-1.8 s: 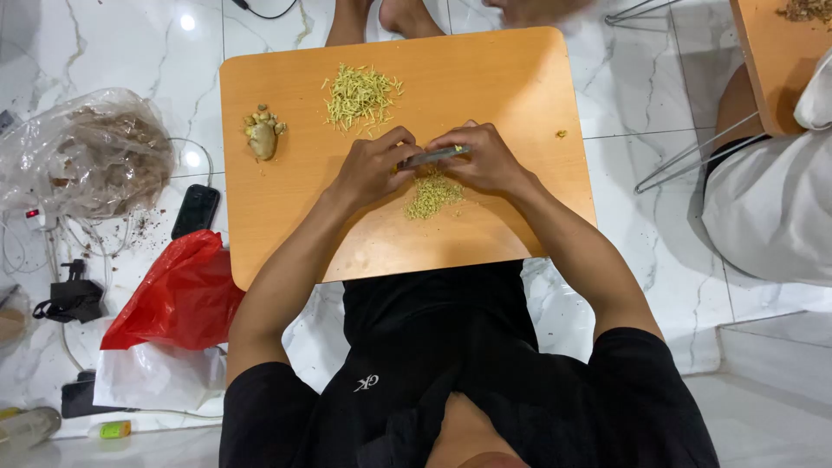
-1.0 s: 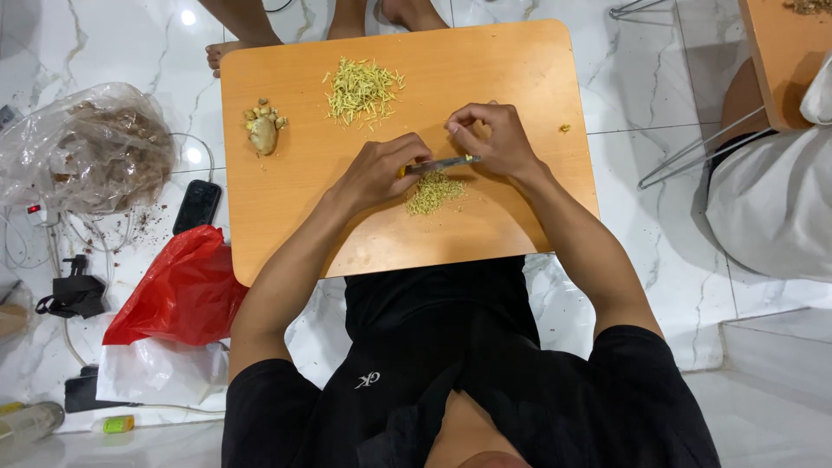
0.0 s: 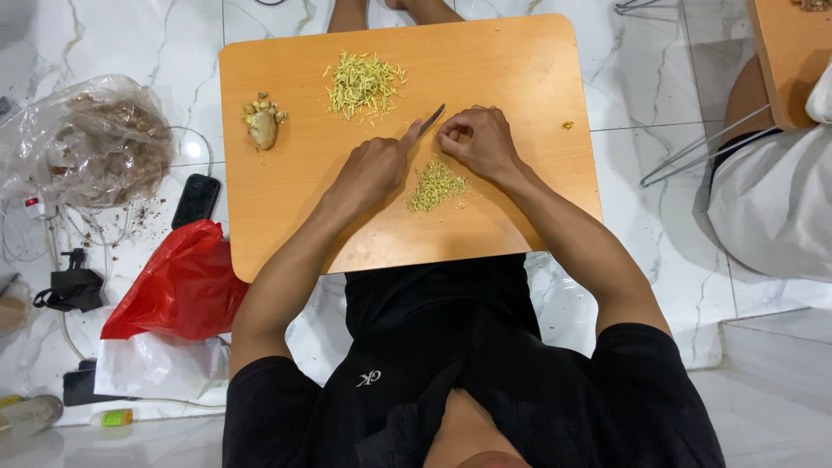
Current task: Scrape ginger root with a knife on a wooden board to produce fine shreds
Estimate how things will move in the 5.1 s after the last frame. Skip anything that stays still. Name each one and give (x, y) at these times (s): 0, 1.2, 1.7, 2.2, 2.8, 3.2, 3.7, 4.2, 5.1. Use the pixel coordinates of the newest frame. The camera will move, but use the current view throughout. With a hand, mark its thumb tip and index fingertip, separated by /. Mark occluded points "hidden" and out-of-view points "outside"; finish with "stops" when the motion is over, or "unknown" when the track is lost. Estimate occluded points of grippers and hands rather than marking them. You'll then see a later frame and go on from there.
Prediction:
right hand: (442, 139)/(442, 137) (442, 140)/(443, 136) (445, 141)/(445, 138) (454, 136)/(450, 127) (456, 139)/(454, 133) (454, 141)/(454, 137) (454, 136)/(458, 128) (452, 137)/(461, 135) (452, 138)/(464, 137)

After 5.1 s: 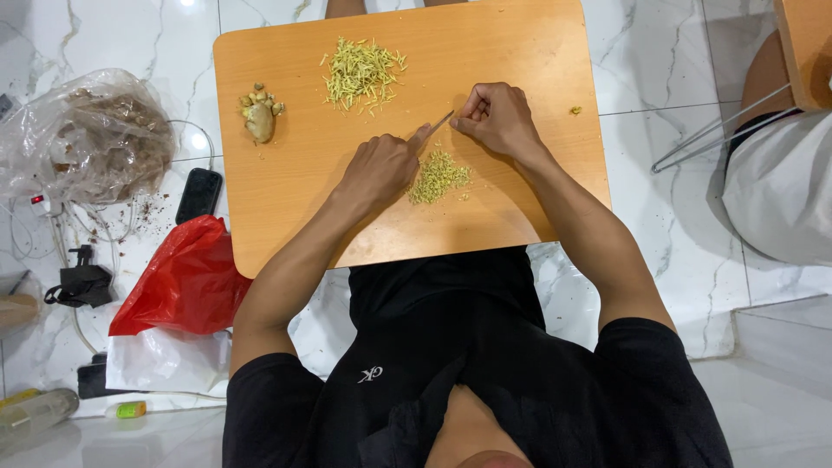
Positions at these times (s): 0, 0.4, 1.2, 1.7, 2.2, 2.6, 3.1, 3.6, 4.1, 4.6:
small knife with yellow handle: (419, 139) (419, 139) (419, 140) (422, 141) (412, 124) (403, 149) (400, 144) (374, 131) (360, 102) (360, 103)
left hand: (414, 157)/(423, 122) (414, 156)/(427, 122) (409, 156)/(429, 129) (412, 156)/(430, 132) (403, 142)/(414, 123) (405, 156)/(415, 149) (402, 159)/(415, 141) (379, 146)/(390, 132) (365, 108)/(360, 96) (366, 98)/(360, 92)
right hand: (455, 125)/(467, 124) (457, 127)/(467, 123) (461, 126)/(463, 120) (461, 126)/(463, 117) (459, 131)/(457, 116) (459, 128)/(455, 128) (452, 130)/(440, 131) (450, 143)/(446, 141) (446, 153)/(443, 152) (445, 154)/(443, 150)

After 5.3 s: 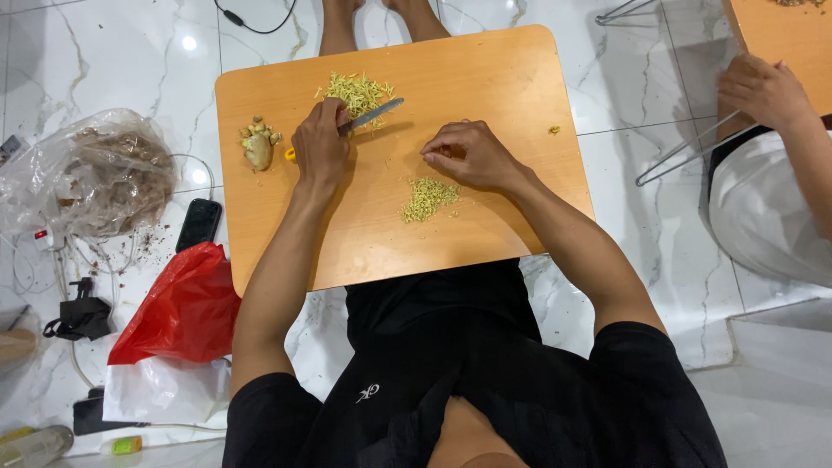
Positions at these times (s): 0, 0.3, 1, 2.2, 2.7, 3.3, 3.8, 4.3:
small knife with yellow handle: (347, 126) (345, 127) (331, 111) (319, 105) (368, 140) (400, 168) (400, 171) (394, 164)
left hand: (347, 111)/(343, 112) (346, 121)/(344, 102) (327, 116)/(329, 94) (323, 114)/(322, 123) (380, 132)/(376, 136) (415, 149)/(410, 150) (414, 151)/(411, 153) (404, 144)/(405, 148)
right hand: (430, 157)/(424, 158) (429, 156)/(425, 154) (428, 160)/(425, 152) (431, 155)/(424, 147) (429, 142)/(420, 132) (422, 153)/(417, 146) stops

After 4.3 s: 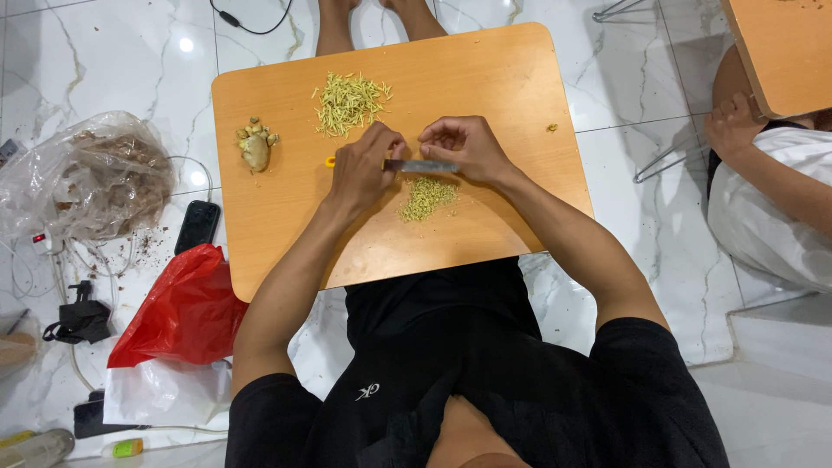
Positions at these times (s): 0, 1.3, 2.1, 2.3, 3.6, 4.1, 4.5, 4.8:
small knife with yellow handle: (391, 164) (405, 163) (405, 162) (403, 163) (403, 167) (407, 167) (408, 167) (400, 164)
small bunch of ginger strips: (420, 143) (431, 142) (432, 141) (430, 142) (432, 141) (435, 145) (437, 144) (438, 136)
left hand: (401, 144)/(402, 148) (400, 181)/(418, 145) stops
right hand: (422, 155)/(420, 142) (439, 151)/(438, 142) (439, 151)/(438, 143) (440, 150)/(437, 142) (439, 148)/(442, 143) (443, 152)/(444, 146) stops

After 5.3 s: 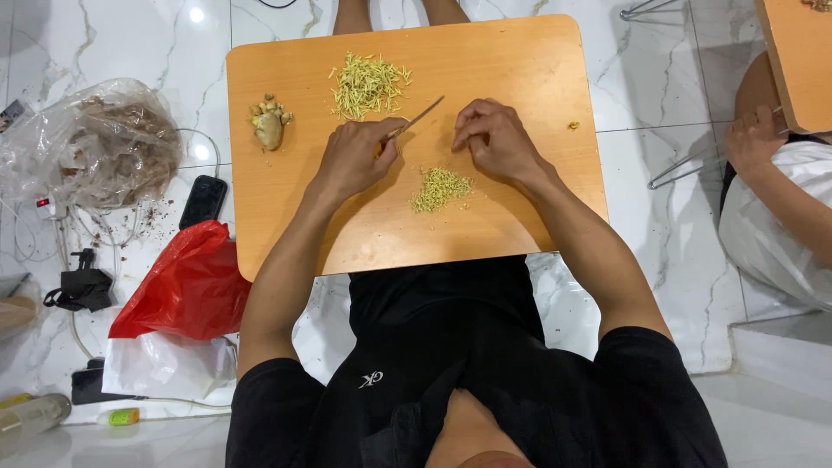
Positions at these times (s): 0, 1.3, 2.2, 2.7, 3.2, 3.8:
small knife with yellow handle: (398, 131) (424, 148) (417, 147) (418, 151) stops
left hand: (388, 144)/(403, 129) (423, 157)/(430, 142) (407, 167)/(424, 140) stops
right hand: (472, 136)/(453, 149) (437, 152)/(434, 148) (460, 137)/(458, 128) (453, 139)/(455, 138) (457, 137)/(458, 127) (457, 139)/(458, 131)

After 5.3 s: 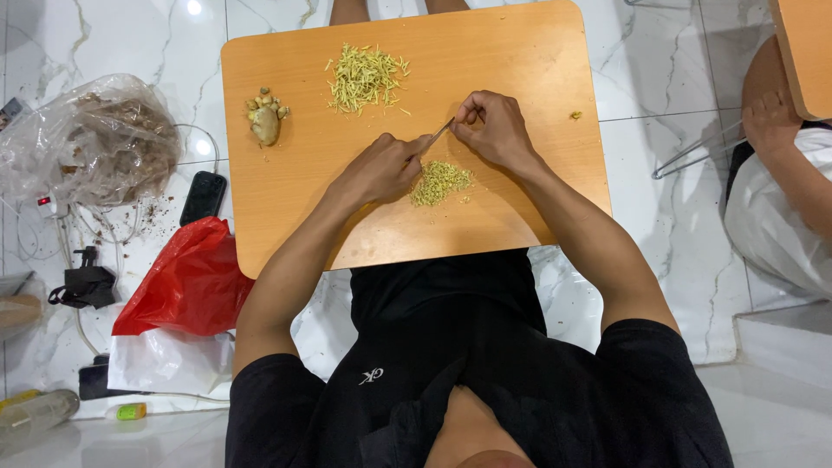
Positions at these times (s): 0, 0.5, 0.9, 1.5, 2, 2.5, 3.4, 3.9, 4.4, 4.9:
small knife with yellow handle: (419, 149) (391, 134) (397, 143) (395, 140) (403, 153) (403, 151) stops
small bunch of ginger strips: (452, 122) (445, 117) (439, 112) (430, 130) (432, 128) (433, 130) (434, 131) (434, 129) stops
left hand: (409, 164)/(431, 144) (392, 146)/(398, 116) (399, 152)/(415, 119) (403, 145)/(429, 100) (405, 162)/(425, 129) stops
right hand: (457, 133)/(460, 124) (459, 118)/(453, 114) (457, 124)/(440, 118) (447, 141)/(437, 136) (453, 138)/(440, 135) (453, 143)/(440, 137) (453, 144)/(442, 139) (455, 143)/(442, 139) (456, 145)/(443, 139) (457, 137)/(443, 130)

